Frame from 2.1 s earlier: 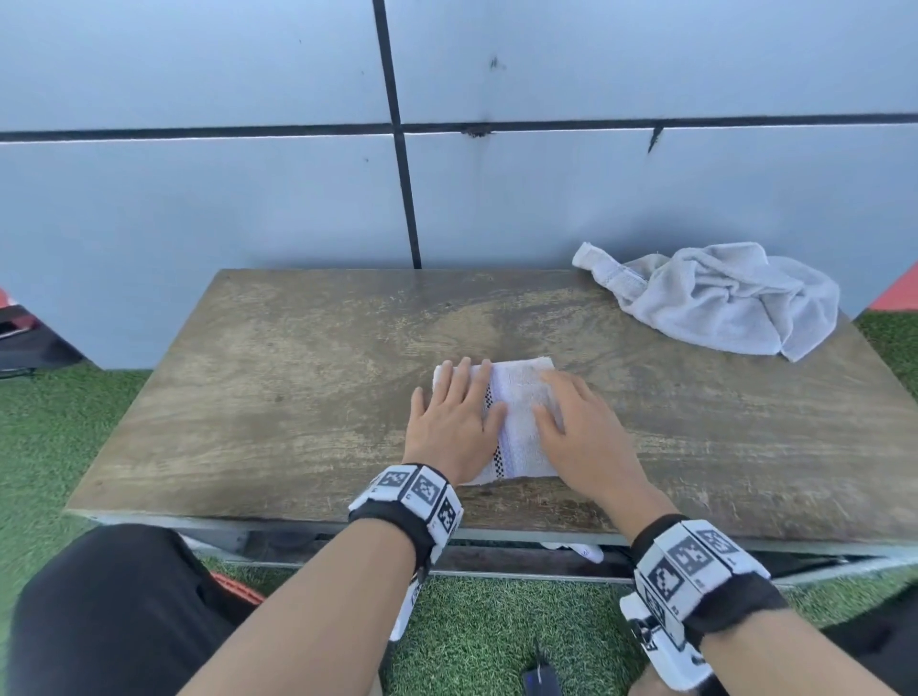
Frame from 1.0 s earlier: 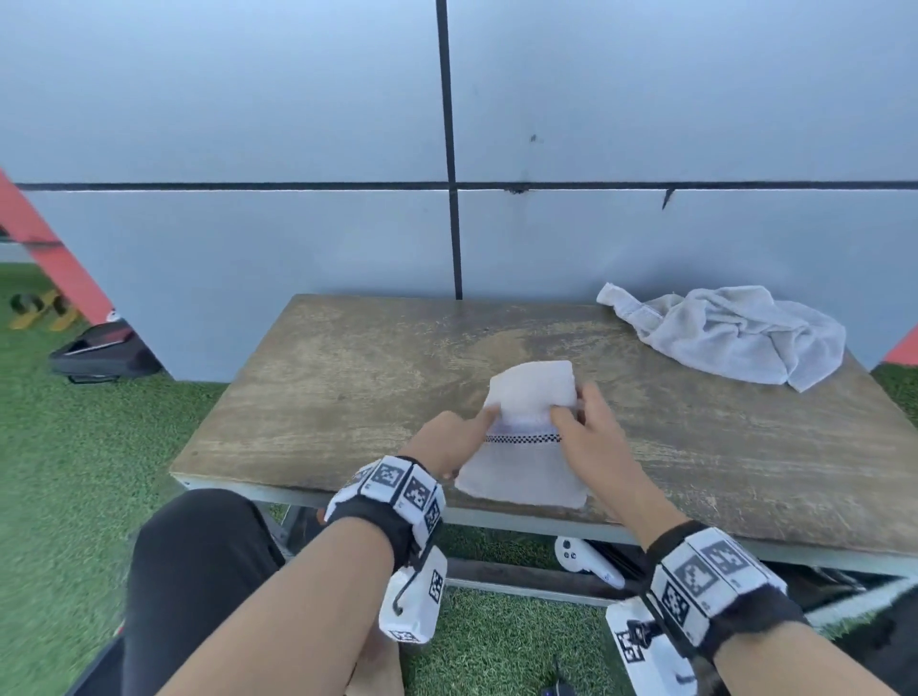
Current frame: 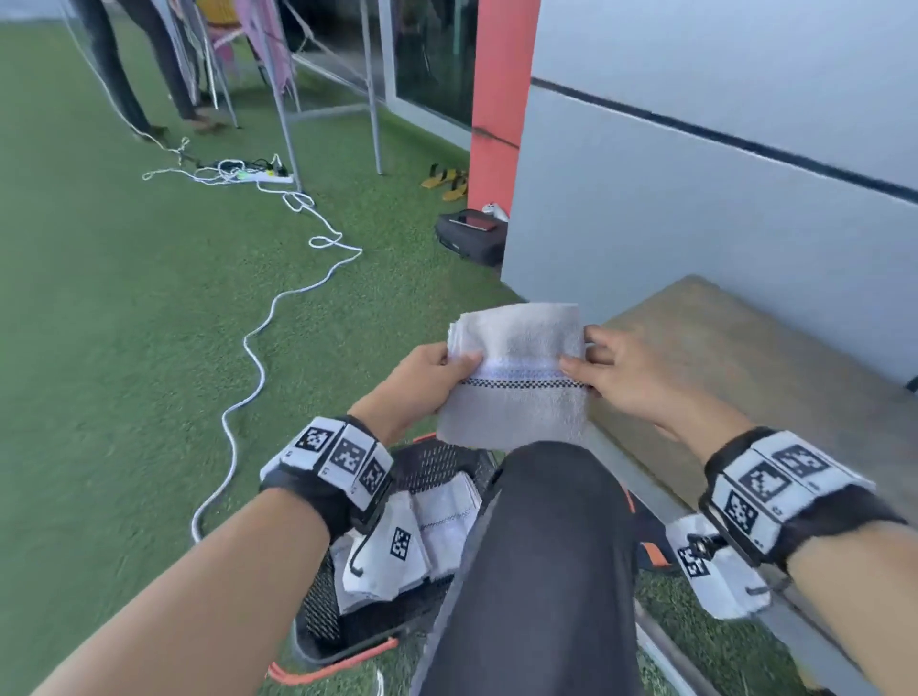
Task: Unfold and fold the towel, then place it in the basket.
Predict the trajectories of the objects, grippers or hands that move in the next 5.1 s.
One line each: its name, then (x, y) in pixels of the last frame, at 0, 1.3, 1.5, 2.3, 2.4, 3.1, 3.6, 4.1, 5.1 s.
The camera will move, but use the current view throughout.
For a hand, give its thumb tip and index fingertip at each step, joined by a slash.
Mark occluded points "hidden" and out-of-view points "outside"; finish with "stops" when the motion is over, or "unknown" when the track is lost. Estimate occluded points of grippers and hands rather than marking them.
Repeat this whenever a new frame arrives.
white towel with checkered stripe: (516, 376) (444, 508) (442, 513) (445, 512) (444, 508) (479, 488) hidden hidden hidden
left hand: (493, 352)/(480, 373) (428, 506)/(401, 501) (422, 501)/(411, 512) (433, 536)/(441, 517) (435, 521)/(440, 505) (579, 358)/(574, 365) outside outside outside
right hand: (561, 364)/(552, 346) (479, 498)/(459, 496) (476, 524)/(460, 507) (466, 514)/(455, 482) (463, 507)/(455, 483) (623, 385)/(610, 386) outside outside outside

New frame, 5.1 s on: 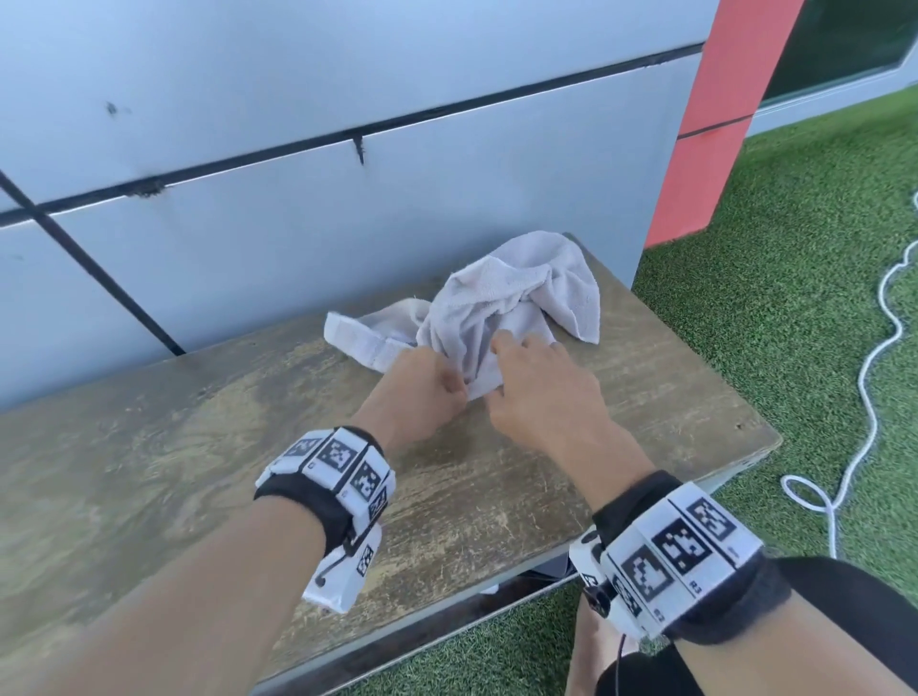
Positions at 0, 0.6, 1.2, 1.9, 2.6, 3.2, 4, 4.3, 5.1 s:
white towel with checkered stripe: (495, 304) (495, 342) (378, 402) (289, 533) (327, 501) (360, 490) (223, 236) (211, 200) (195, 229)
left hand: (457, 394)/(457, 407) (360, 412)/(337, 433) (137, 342)/(122, 308) (15, 498)/(18, 458) (39, 492)/(34, 544) (332, 529)/(326, 525) outside/(9, 184) outside outside
right hand: (489, 394)/(498, 357) (472, 385)/(484, 373) (99, 601)/(187, 488) (20, 482)/(58, 492) (418, 376)/(461, 420) (360, 448)/(366, 476) (279, 125)/(295, 151) (255, 80)/(253, 100) (259, 72)/(305, 118)

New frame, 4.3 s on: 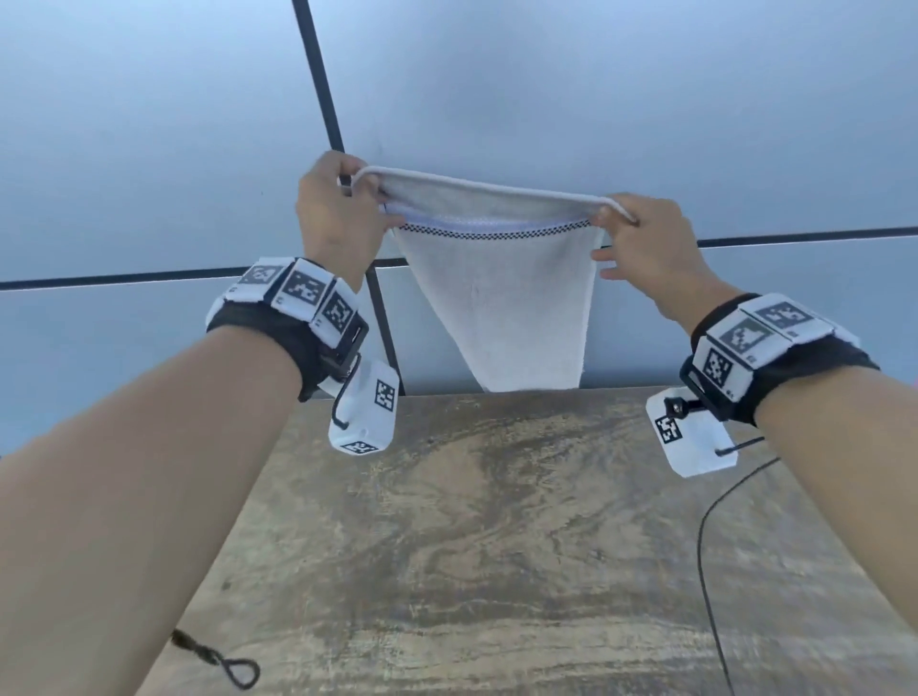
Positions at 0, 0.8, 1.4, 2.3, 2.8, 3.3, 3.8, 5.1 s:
white towel with checkered stripe: (502, 284) (502, 322) (501, 482) outside (509, 557) (510, 521) (511, 530) outside
left hand: (364, 178)/(374, 180) (364, 216)/(372, 229) (357, 500)/(340, 514) outside (375, 448)/(358, 466) (406, 416)/(392, 422) (398, 450)/(390, 452) (583, 598)/(580, 608)
right hand: (607, 210)/(590, 221) (656, 225)/(668, 263) (677, 504)/(674, 510) outside (624, 427)/(627, 448) (586, 403)/(588, 402) (590, 421)/(594, 419) (616, 599)/(608, 595)

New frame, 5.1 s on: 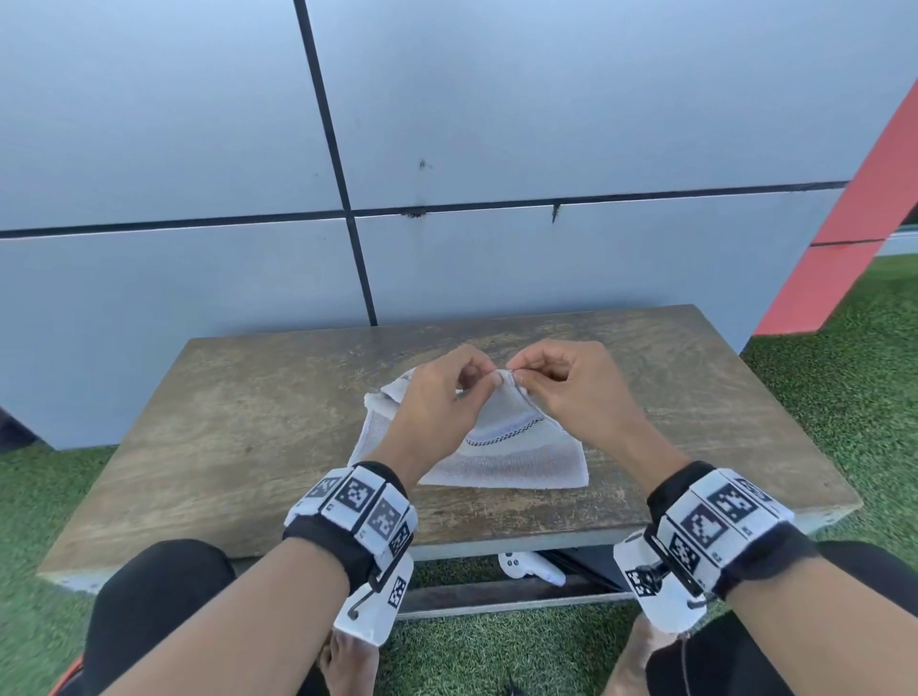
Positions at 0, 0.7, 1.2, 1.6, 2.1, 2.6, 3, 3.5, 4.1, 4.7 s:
white towel with checkered stripe: (488, 442) (488, 440) (515, 423) (516, 400) (485, 373) (475, 353) (449, 257) (451, 435) (450, 420) (452, 424)
left hand: (496, 375)/(495, 381) (500, 369)/(491, 381) (490, 369)/(455, 389) (420, 368)/(408, 375) (359, 331)/(359, 350) (347, 283)/(352, 280) (316, 204)/(326, 208) (341, 455)/(342, 454) (350, 377)/(357, 383) (361, 386)/(364, 385)
right hand: (515, 376)/(510, 372) (504, 372)/(504, 365) (551, 309)/(544, 302) (587, 249)/(585, 239) (601, 233)/(591, 226) (600, 219)/(591, 220) (611, 187)/(600, 182) (575, 429)/(572, 436) (542, 367)/(536, 375) (533, 373)/(528, 380)

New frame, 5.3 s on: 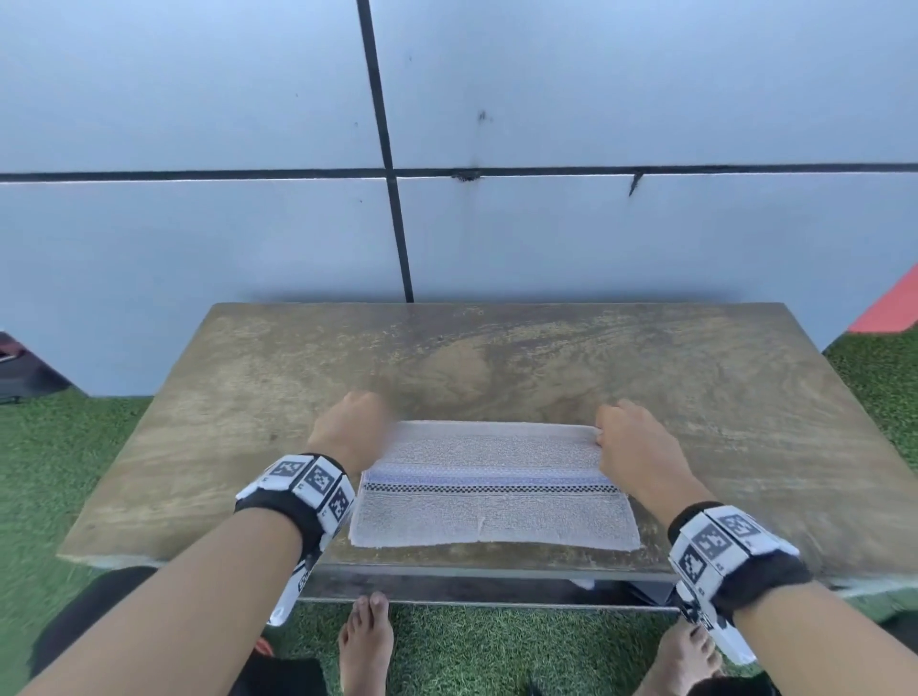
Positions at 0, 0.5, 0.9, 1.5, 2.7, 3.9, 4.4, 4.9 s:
white towel with checkered stripe: (492, 485) (498, 389) (493, 442) (493, 445) (490, 435) (479, 484) (484, 480) (494, 520)
left hand: (388, 424)/(381, 426) (375, 355)/(368, 350) (366, 493)/(358, 475) (363, 462)/(346, 486) (471, 425)/(471, 386) (396, 562)/(428, 493) (438, 557)/(448, 537) (453, 493)/(435, 530)
right hand: (610, 437)/(605, 437) (642, 360)/(639, 363) (633, 477)/(630, 468) (619, 451)/(643, 477) (502, 432)/(518, 389) (543, 539)/(515, 465) (534, 552)/(508, 524) (538, 508)/(559, 535)

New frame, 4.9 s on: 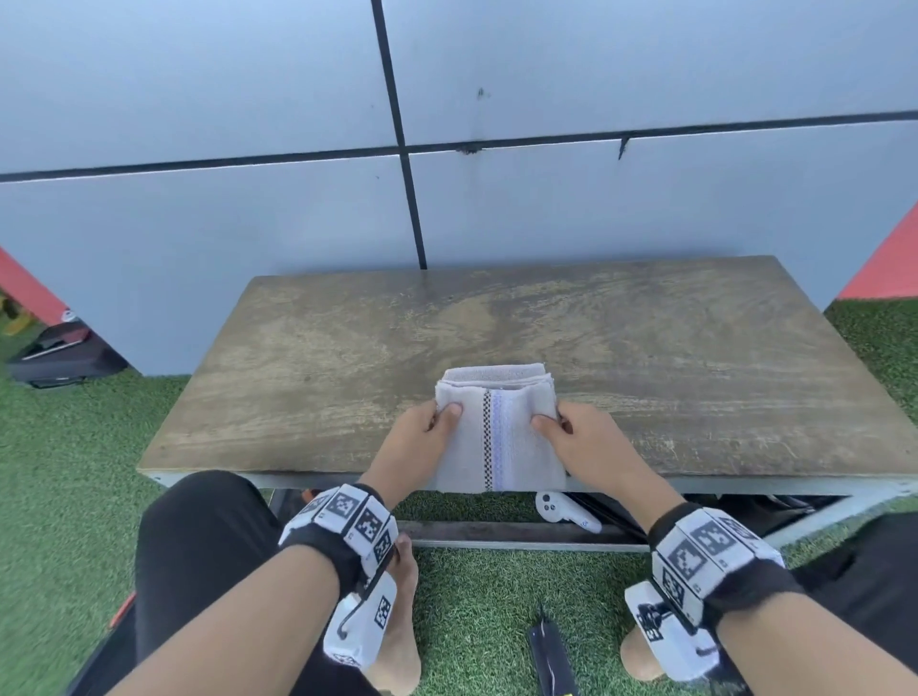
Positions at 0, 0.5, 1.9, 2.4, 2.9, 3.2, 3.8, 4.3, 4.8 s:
white towel with checkered stripe: (496, 431) (496, 413) (491, 411) (471, 408) (481, 417) (462, 393) (33, 392) (102, 581) (178, 652)
left hand: (460, 404)/(445, 436) (457, 369)/(446, 399) (468, 374)/(427, 337) (476, 401)/(392, 404) (474, 410)/(459, 394) (452, 392)/(443, 356) outside (56, 622)/(45, 610) (150, 694)/(135, 694)
right hand: (534, 417)/(553, 443) (532, 379)/(543, 406) (540, 384)/(546, 392) (503, 414)/(507, 381) (510, 425)/(517, 412) (497, 390)/(487, 376) (57, 351)/(62, 328) (104, 554)/(113, 539) (189, 622)/(197, 596)

